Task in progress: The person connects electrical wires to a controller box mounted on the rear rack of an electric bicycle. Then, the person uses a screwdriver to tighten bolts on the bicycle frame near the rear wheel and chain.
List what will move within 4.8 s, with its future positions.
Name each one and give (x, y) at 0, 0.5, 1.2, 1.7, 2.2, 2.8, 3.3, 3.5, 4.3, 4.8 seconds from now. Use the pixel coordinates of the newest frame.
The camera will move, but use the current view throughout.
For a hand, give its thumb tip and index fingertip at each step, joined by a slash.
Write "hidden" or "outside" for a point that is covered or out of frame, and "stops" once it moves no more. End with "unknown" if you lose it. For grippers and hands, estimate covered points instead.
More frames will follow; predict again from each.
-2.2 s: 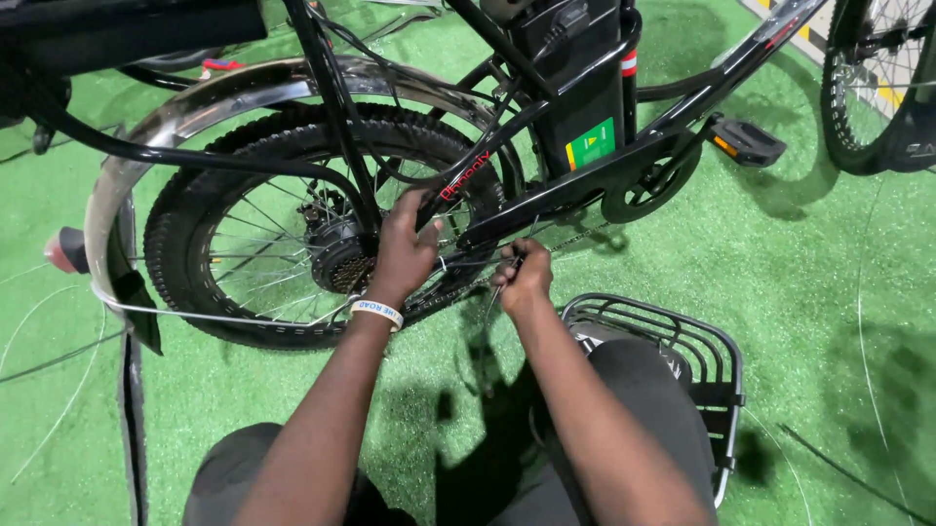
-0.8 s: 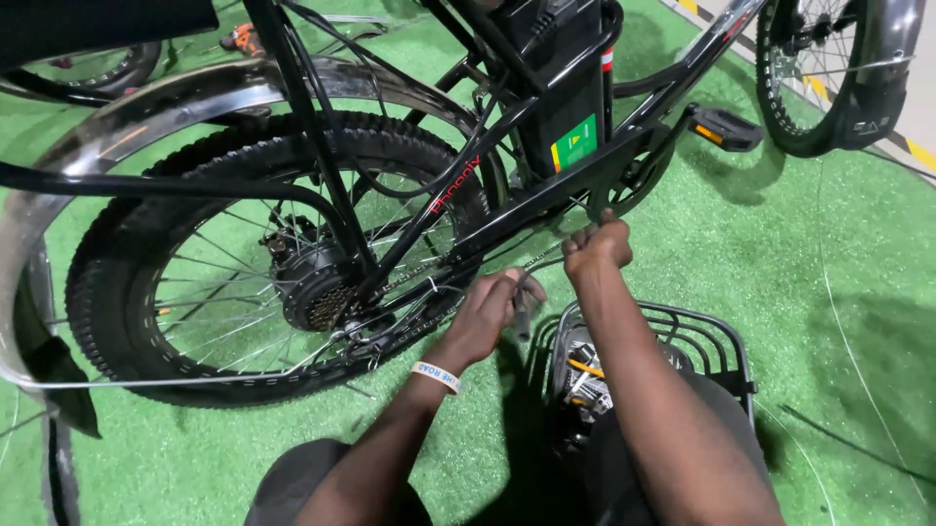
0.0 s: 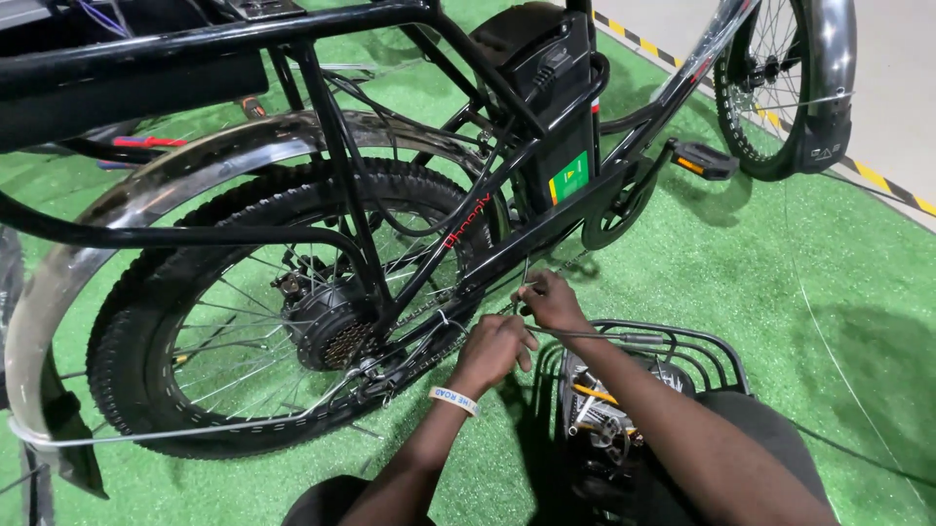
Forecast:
black cable with socket connector: (563, 333) (523, 322) (546, 324) (563, 287) (558, 276) (542, 312) (543, 316) (542, 317) (537, 320) (535, 321)
left hand: (519, 328)/(534, 351) (513, 316)/(527, 333) (514, 286)/(528, 292) (514, 307)/(521, 305) (507, 323)/(518, 312) (487, 317)/(504, 315) (492, 316)/(508, 318) (491, 316)/(509, 317) (499, 320)/(513, 321) (500, 321)/(511, 324)
right hand: (523, 290)/(525, 279) (507, 343)/(493, 293) (516, 366)/(525, 339) (546, 320)/(536, 312) (575, 285)/(560, 312) (552, 321)/(546, 310) (553, 321)/(545, 315) stops

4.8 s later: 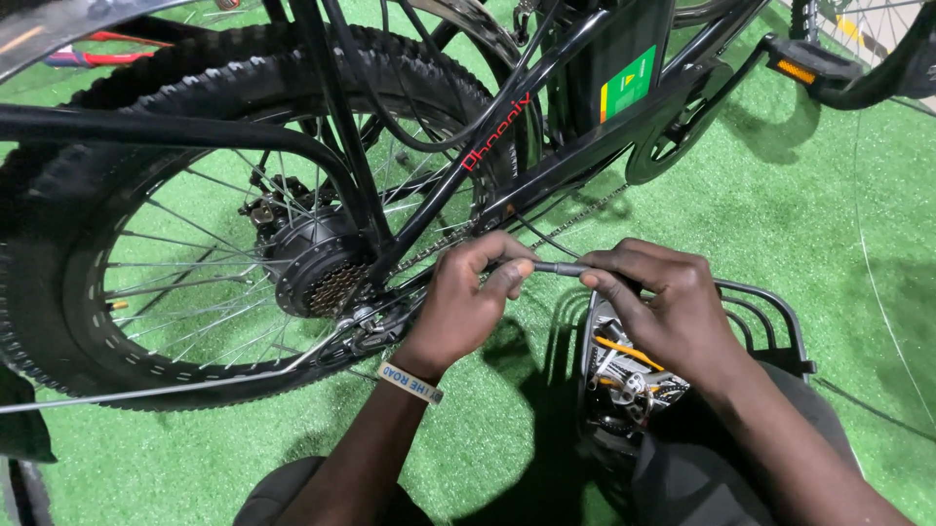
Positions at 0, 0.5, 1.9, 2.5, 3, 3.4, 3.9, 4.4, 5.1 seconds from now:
black motor cable with plug: (541, 266) (535, 267) (528, 282) (526, 288) (516, 298) (514, 299) (528, 277) (559, 262) (513, 323)
black cable with socket connector: (570, 269) (563, 268) (550, 285) (548, 290) (532, 301) (530, 301) (546, 274) (585, 276) (605, 250)
left hand: (522, 266)/(537, 270) (517, 267)/(538, 270) (502, 290)/(518, 299) (498, 297)/(527, 293) (491, 298)/(513, 312) (488, 311)/(510, 320) (516, 291)/(526, 294) (538, 266)/(555, 255) (580, 304)/(574, 300)
right hand: (587, 275)/(576, 262) (578, 272)/(564, 263) (571, 291)/(544, 294) (567, 300)/(552, 296) (551, 309)/(544, 313) (550, 314)/(549, 317) (561, 273)/(557, 261) (643, 263)/(645, 254) (716, 359)/(765, 322)

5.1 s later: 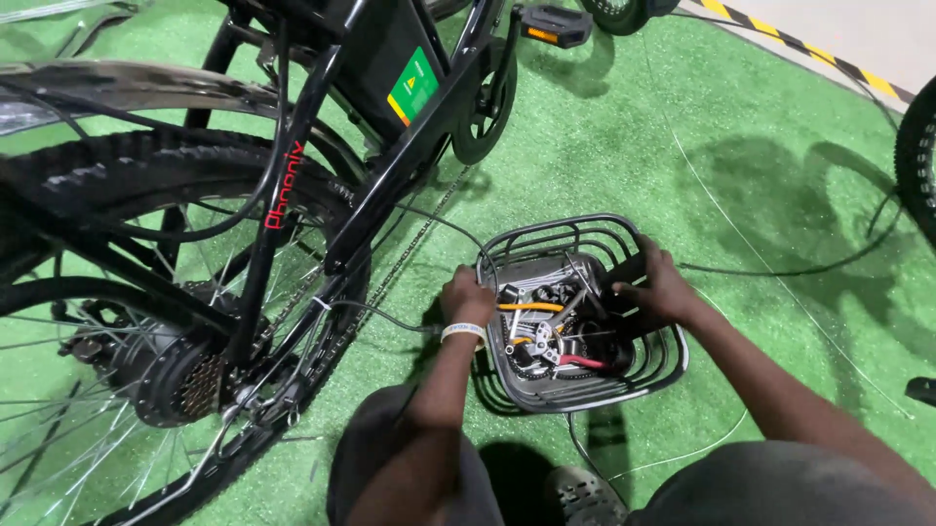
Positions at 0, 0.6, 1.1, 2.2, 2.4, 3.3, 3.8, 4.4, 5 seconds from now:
black motor cable with plug: (427, 330) (409, 325) (435, 289) (383, 277) (370, 256) (346, 256) (351, 264) (389, 257) (384, 281)
black cable with socket connector: (480, 254) (480, 254) (459, 293) (425, 290) (397, 264) (383, 218) (392, 233) (428, 256) (425, 286)
black wire basket with tool tray: (578, 314) (543, 272) stops
white zip tie: hidden hidden hidden (440, 231) (399, 295) (390, 217) (402, 278) (432, 240) (413, 221)
left hand: (479, 288)/(475, 285) (466, 267)/(451, 271) (427, 307)/(424, 276) (358, 278)/(370, 290) (351, 253)/(363, 260) (344, 267)/(352, 273) (349, 262)/(341, 270) (357, 250)/(371, 249) (364, 269)/(364, 311)
right hand: (609, 288)/(638, 238) (537, 259)/(535, 234) (506, 268)/(509, 269) (454, 232)/(463, 245) (419, 294)/(430, 297) (394, 192)/(403, 204) (419, 236)/(412, 250) (433, 245)/(437, 248) (402, 243)/(409, 239)

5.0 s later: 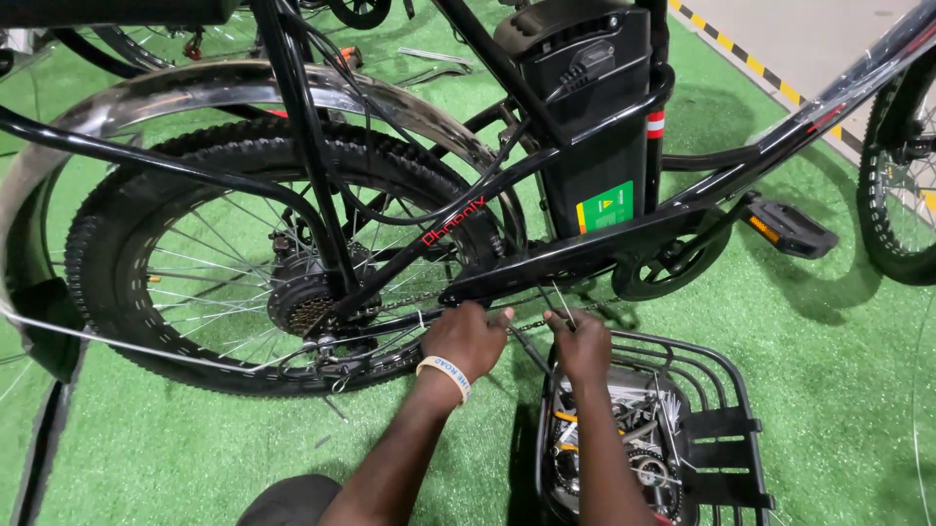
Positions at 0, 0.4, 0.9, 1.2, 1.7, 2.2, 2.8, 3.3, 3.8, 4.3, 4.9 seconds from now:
black motor cable with plug: (515, 335) (510, 328) (510, 328) (520, 312) (528, 304) hidden hidden hidden hidden hidden hidden
black cable with socket connector: (538, 361) (555, 290) (561, 307) (578, 294) (541, 214) (558, 187) stops
white zip tie: (563, 305) (552, 292) (567, 299) (588, 321) (579, 287) (609, 292) (544, 301) (550, 294) (512, 310) (501, 310) (509, 306)
left hand: (506, 316)/(483, 345) (548, 233)/(523, 246) (535, 235)/(529, 255) (517, 210)/(530, 218) (495, 232)/(482, 234) (490, 312)/(513, 274) (485, 307)/(473, 261) (488, 296)/(488, 254) (478, 289)/(485, 262) (485, 301)/(487, 273) (488, 301)/(494, 264)
right hand: (544, 316)/(551, 316) (532, 288)/(536, 281) (548, 317)/(566, 307) (560, 328)/(585, 333) (550, 293)/(564, 280) (561, 270)/(576, 266) (518, 298)/(516, 301) (515, 298)/(517, 298) (521, 323)/(522, 323) (510, 311)/(510, 309) (520, 311)/(528, 310)

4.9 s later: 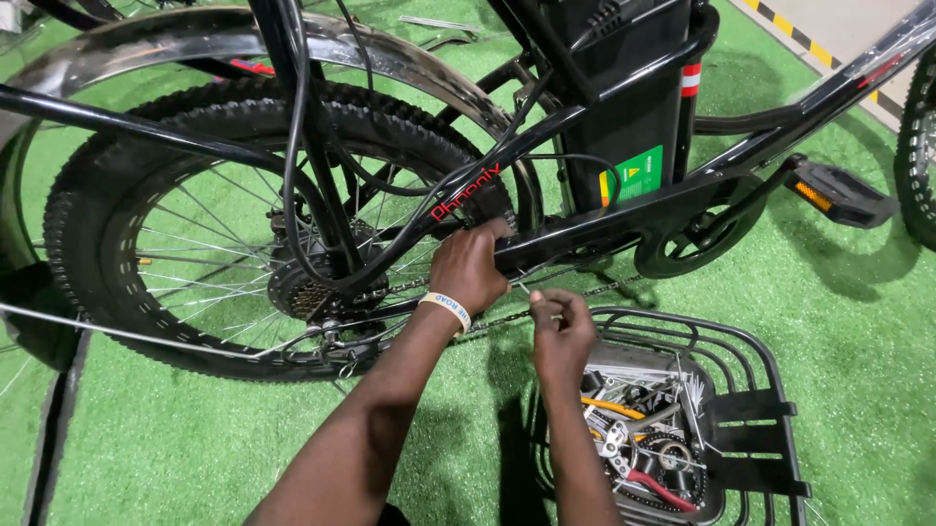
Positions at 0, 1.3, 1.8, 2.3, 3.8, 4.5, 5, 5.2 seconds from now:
left hand: (502, 284)/(508, 244) (502, 284)/(508, 248) (493, 274)/(507, 247) (501, 275)/(499, 265) (502, 280)/(508, 254) stops
right hand: (537, 294)/(545, 293) (555, 291)/(559, 283) (587, 327)/(590, 325) (552, 314)/(562, 320) (535, 282)/(537, 267) (548, 295)/(556, 276) (533, 291)/(543, 286) (530, 292)/(540, 287)

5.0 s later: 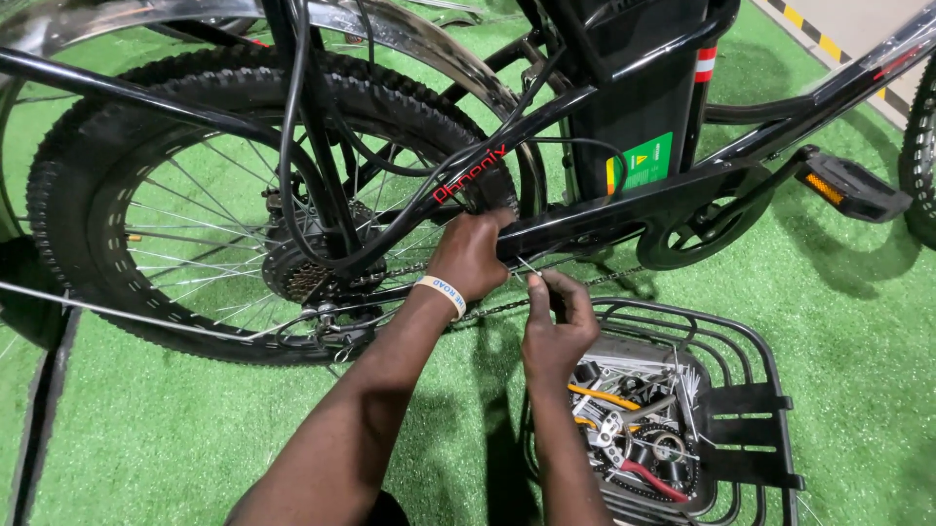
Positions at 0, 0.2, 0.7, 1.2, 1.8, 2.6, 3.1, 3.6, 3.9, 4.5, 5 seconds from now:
left hand: (490, 262)/(510, 240) (489, 264)/(511, 241) (491, 263)/(513, 240) (495, 261)/(515, 239) (513, 267)/(512, 246) (495, 260)/(513, 239) stops
right hand: (534, 279)/(544, 274) (531, 280)/(541, 275) (520, 269)/(530, 264) (528, 251)/(528, 279) (521, 267)/(514, 284) (538, 303)/(536, 330) (533, 315)/(533, 333) (621, 241)/(610, 265) (532, 285)/(525, 296) (537, 295)/(518, 302) (543, 297)/(524, 306)

